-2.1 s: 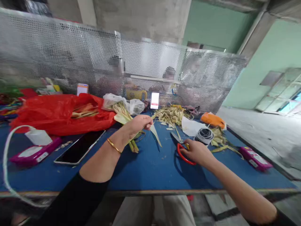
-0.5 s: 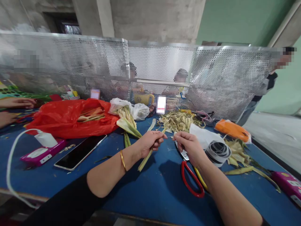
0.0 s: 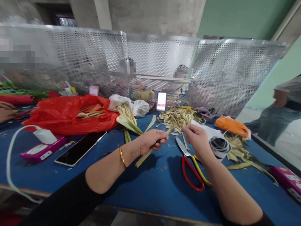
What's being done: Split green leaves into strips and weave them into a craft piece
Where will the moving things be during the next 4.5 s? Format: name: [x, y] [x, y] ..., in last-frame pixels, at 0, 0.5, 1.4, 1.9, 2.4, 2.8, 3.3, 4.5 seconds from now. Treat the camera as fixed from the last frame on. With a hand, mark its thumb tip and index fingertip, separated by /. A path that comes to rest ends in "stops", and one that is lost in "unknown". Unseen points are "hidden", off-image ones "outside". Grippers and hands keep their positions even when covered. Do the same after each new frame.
pale green leaf strips: [151, 149] [169, 142] [173, 145] [175, 146] [166, 136] [140, 148] [135, 155] [136, 155]
left hand: [170, 135]/[167, 140] [168, 144]/[165, 150] [164, 134]/[164, 142] [170, 146]/[167, 152] [163, 131]/[165, 136] [165, 128]/[166, 134] [162, 128]/[162, 132] [168, 132]/[168, 138]
right hand: [182, 127]/[181, 132] [181, 130]/[181, 136] [162, 148]/[165, 155] [176, 133]/[180, 136] [168, 137]/[167, 144] [170, 135]/[168, 141] [166, 144]/[164, 149] [175, 133]/[178, 137]

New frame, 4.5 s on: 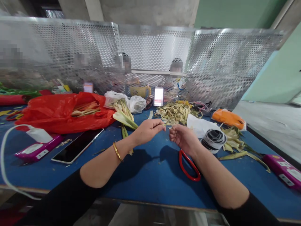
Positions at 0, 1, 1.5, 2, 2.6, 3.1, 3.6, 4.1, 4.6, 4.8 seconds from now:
pale green leaf strips: [133, 149] [129, 135] [139, 145] [170, 158] [147, 157] [152, 151] [155, 149] [155, 150] stops
left hand: [164, 126]/[165, 132] [158, 131]/[158, 136] [163, 125]/[164, 131] [163, 155]/[160, 161] [163, 137]/[161, 138] [164, 133]/[167, 132] [163, 129]/[167, 128] [163, 129]/[165, 131] [165, 130]/[165, 132] [166, 133]/[165, 133]
right hand: [172, 127]/[174, 130] [162, 136]/[163, 142] [170, 126]/[171, 131] [166, 138]/[169, 144] [162, 134]/[164, 141] [167, 128]/[169, 129] [162, 135]/[161, 137] [166, 132]/[168, 137] stops

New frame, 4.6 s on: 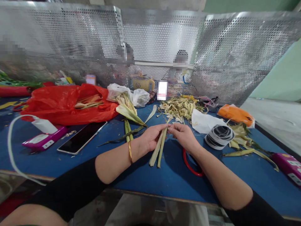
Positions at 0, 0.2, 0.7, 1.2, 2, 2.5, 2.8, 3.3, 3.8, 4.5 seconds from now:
pale green leaf strips: [160, 146] [159, 146] [165, 150] [160, 153] [159, 156] [158, 157] [158, 160] [157, 161] [158, 160] [159, 157]
left hand: [169, 125]/[170, 127] [171, 127]/[170, 127] [173, 132]/[175, 131] [170, 129]/[170, 132] [167, 130]/[168, 134] [169, 129]/[167, 132] [171, 135]/[169, 138] [172, 138]/[172, 140] [173, 136]/[171, 138] [172, 133]/[170, 134]
right hand: [167, 128]/[172, 135] [169, 128]/[172, 133] [173, 128]/[175, 131] [172, 133]/[173, 132] [172, 134]/[173, 138] [171, 134]/[171, 138] [171, 129]/[171, 134] [170, 129]/[171, 134] [173, 132]/[172, 133] [171, 136]/[174, 138]

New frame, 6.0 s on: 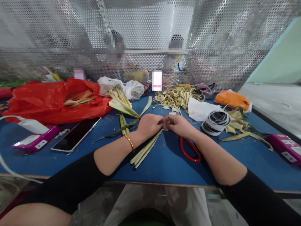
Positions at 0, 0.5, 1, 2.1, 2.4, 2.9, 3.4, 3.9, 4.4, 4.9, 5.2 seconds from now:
pale green leaf strips: [149, 147] [151, 145] [152, 142] [153, 141] [154, 140] [154, 140] [154, 143] stops
left hand: [162, 123]/[161, 124] [165, 121]/[165, 122] [163, 117]/[162, 121] [162, 115]/[160, 118] [161, 115]/[158, 118] [163, 116]/[160, 121] [167, 125]/[166, 125] [169, 121]/[166, 123] [167, 119]/[164, 120] stops
right hand: [168, 127]/[162, 125] [164, 125]/[165, 126] [166, 120]/[169, 122] [164, 116]/[169, 120] [165, 118]/[169, 121] [165, 118]/[167, 120] [165, 119]/[168, 124] [167, 124]/[164, 123] [168, 120]/[169, 121] stops

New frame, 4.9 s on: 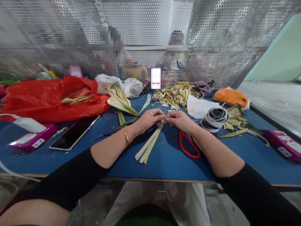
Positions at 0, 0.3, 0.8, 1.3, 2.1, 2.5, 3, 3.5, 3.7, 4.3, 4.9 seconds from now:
pale green leaf strips: [152, 141] [152, 141] [151, 140] [150, 140] [149, 144] [145, 139] [145, 140] [147, 139] [147, 139] [148, 139] [149, 137]
left hand: [167, 117]/[164, 118] [167, 116]/[163, 118] [166, 119]/[163, 118] [166, 118]/[163, 118] [165, 123]/[164, 121] [164, 123]/[163, 121] [160, 121]/[162, 121] [160, 118]/[161, 121] [160, 119]/[162, 120] [162, 117]/[165, 117] [163, 115]/[166, 117]
right hand: [164, 120]/[167, 122] [166, 118]/[167, 120] [166, 122]/[166, 125] [162, 120]/[168, 124] [165, 124]/[161, 120] [164, 124]/[162, 122] [165, 124]/[162, 121] [167, 124]/[161, 121] [167, 123]/[162, 120] [164, 122]/[164, 123] [164, 119]/[166, 121]

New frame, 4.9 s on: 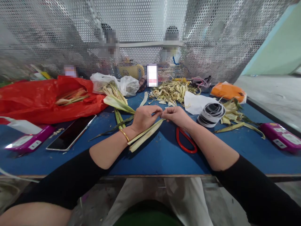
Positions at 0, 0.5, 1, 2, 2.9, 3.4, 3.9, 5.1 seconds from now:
red and yellow handled scissors: [185, 138] [185, 138] [185, 138] [185, 138] [185, 138] [181, 130] [185, 125] [171, 127]
pale green leaf strips: [147, 134] [148, 134] [148, 131] [150, 134] [144, 125] [139, 120] hidden [145, 105]
left hand: [160, 112]/[162, 114] [160, 112]/[161, 111] [153, 110]/[152, 114] [158, 107]/[156, 112] [162, 104]/[158, 110] [158, 103]/[152, 107] unknown
right hand: [161, 116]/[162, 118] [161, 113]/[164, 115] [164, 106]/[168, 109] [160, 113]/[161, 114] [162, 109]/[162, 115] [176, 127]/[177, 125] [184, 133]/[181, 120] [171, 112]/[159, 122]

